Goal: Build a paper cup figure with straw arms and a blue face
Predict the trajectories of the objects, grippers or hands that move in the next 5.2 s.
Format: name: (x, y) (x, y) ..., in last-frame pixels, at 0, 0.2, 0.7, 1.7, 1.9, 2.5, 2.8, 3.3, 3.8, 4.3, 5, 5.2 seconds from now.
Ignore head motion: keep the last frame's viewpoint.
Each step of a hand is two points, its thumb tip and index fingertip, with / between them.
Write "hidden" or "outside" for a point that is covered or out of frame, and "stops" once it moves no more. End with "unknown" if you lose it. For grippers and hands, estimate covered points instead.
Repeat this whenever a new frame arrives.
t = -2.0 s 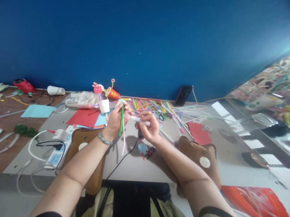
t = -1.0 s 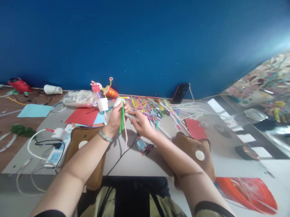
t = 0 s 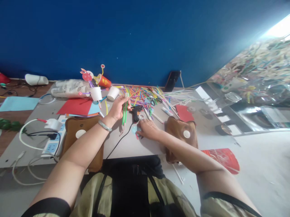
round blue paper face: (135, 129) (135, 128) (136, 123) (131, 91) (131, 91) (129, 92) (129, 92) (129, 91) (131, 90) stops
right hand: (137, 131)/(139, 126) (138, 131)/(139, 129) (141, 126)/(140, 126) (134, 89)/(137, 93) (133, 89)/(137, 93) (133, 91)/(136, 94) (133, 92)/(135, 95) (130, 93)/(133, 96) (130, 93)/(134, 97) (128, 95)/(132, 98) stops

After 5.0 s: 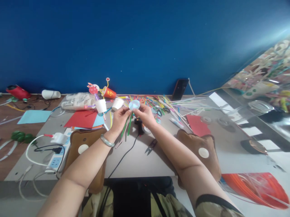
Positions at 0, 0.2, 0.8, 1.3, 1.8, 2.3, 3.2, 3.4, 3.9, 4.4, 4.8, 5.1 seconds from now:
green and pink straw bundle: (127, 125) (127, 125) (128, 125) (129, 125) (130, 125) (130, 126) (127, 127) (127, 127) (128, 124) (126, 117) stops
round blue paper face: (134, 105) (134, 106) (134, 103) (136, 105) (136, 103) (134, 105) (132, 107) (131, 106) (135, 103) (142, 102) stops
left hand: (132, 110)/(132, 110) (133, 110)/(132, 111) (137, 113)/(134, 112) (138, 114)/(136, 114) (136, 112)/(135, 113) (137, 112)/(133, 113) (134, 110)/(132, 111) (134, 109)/(132, 111) (134, 111)/(131, 110) (130, 109)/(128, 106) (127, 107)/(127, 108) (127, 108)/(127, 109)
right hand: (132, 108)/(135, 110) (132, 109)/(134, 111) (134, 105)/(136, 108) (133, 108)/(136, 106) (137, 103)/(141, 105) (136, 104)/(141, 107) (133, 106)/(138, 109) (133, 107)/(138, 109) (136, 104)/(141, 106) (140, 103)/(145, 106) stops

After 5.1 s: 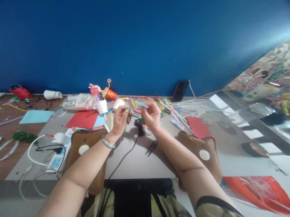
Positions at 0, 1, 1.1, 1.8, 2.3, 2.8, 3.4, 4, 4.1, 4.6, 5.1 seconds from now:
green and pink straw bundle: (127, 119) (129, 123) (129, 124) (130, 126) (130, 126) (130, 127) (130, 127) (130, 126) (130, 126) (133, 127) (133, 127)
round blue paper face: (142, 104) (135, 106) (135, 106) (134, 108) (134, 108) (137, 105) (135, 108) stops
left hand: (128, 109)/(128, 110) (131, 110)/(133, 112) (132, 113)/(133, 111) (134, 111)/(135, 112) (135, 112)/(135, 112) (135, 115)/(135, 109) (136, 113)/(135, 112) (135, 113)/(135, 113) (135, 113)/(135, 112) stops
right hand: (140, 106)/(144, 108) (136, 109)/(139, 109) (136, 109)/(139, 109) (134, 111)/(139, 111) (133, 111)/(139, 110) (137, 108)/(143, 107) (136, 111)/(140, 108) (133, 112)/(138, 108) (133, 112)/(138, 108) (134, 111)/(138, 110) (133, 111)/(138, 111)

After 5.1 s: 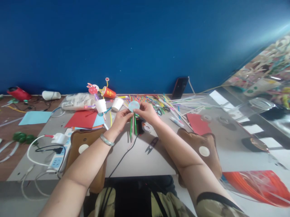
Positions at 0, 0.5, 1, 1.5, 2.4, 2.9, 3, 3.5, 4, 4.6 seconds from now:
green and pink straw bundle: (133, 125) (130, 126) (129, 126) (124, 121) (125, 122) (126, 122) (125, 118) (123, 117) (124, 117) (130, 120)
round blue paper face: (134, 106) (133, 107) (135, 104) (133, 113) (132, 121) (131, 125) stops
black hot glue gun: (140, 125) (140, 125) (140, 125) (140, 125) (140, 125) (139, 125) (138, 124) (142, 122) (147, 114) (145, 114)
left hand: (136, 113)/(135, 112) (133, 112)/(129, 115) (135, 112)/(132, 113) (128, 108)/(126, 109) (130, 115)/(131, 113) (132, 115)/(131, 112) (130, 111)/(130, 110) (127, 108)/(126, 110) (128, 107)/(127, 111) (134, 112)/(135, 114)
right hand: (132, 110)/(137, 109) (131, 109)/(137, 107) (135, 104)/(141, 106) (136, 113)/(137, 111) (142, 100)/(143, 100) (140, 125)/(144, 121) (136, 127)/(142, 120) (143, 127)/(145, 119) (146, 119)/(147, 111) (145, 120)/(146, 111)

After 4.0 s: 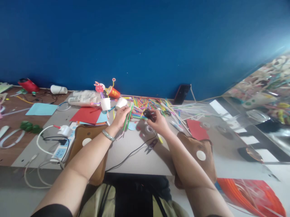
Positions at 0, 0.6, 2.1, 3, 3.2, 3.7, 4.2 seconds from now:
green and pink straw bundle: (128, 116) (134, 119) (136, 117) stops
left hand: (132, 107)/(131, 111) (138, 112)/(138, 114) (140, 113)/(138, 112) stops
right hand: (148, 120)/(149, 113) (147, 120)/(148, 113) (147, 119)/(146, 122) stops

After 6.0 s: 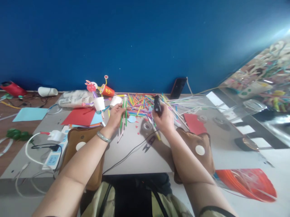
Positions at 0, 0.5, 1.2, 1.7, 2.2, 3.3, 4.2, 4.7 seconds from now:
green and pink straw bundle: (124, 116) (121, 115) (121, 114) (124, 115) (128, 121) (129, 123) stops
round blue paper face: (132, 119) (132, 119) (134, 110) (137, 102) (136, 102) (134, 103) (133, 103) (132, 104)
black hot glue gun: (158, 105) (144, 121) stops
left hand: (127, 108)/(125, 107) (123, 107)/(123, 106) (124, 105)/(123, 107) (127, 108)/(126, 108) (132, 111)/(130, 111) (135, 114)/(132, 114) (135, 113)/(132, 113) (133, 111)/(130, 113)
right hand: (152, 111)/(156, 108) (145, 125)/(149, 119) (133, 118)/(133, 120) (142, 102)/(138, 99) (138, 102)/(143, 89) (134, 102)/(140, 105) (132, 105)/(138, 104) (131, 108)/(136, 102)

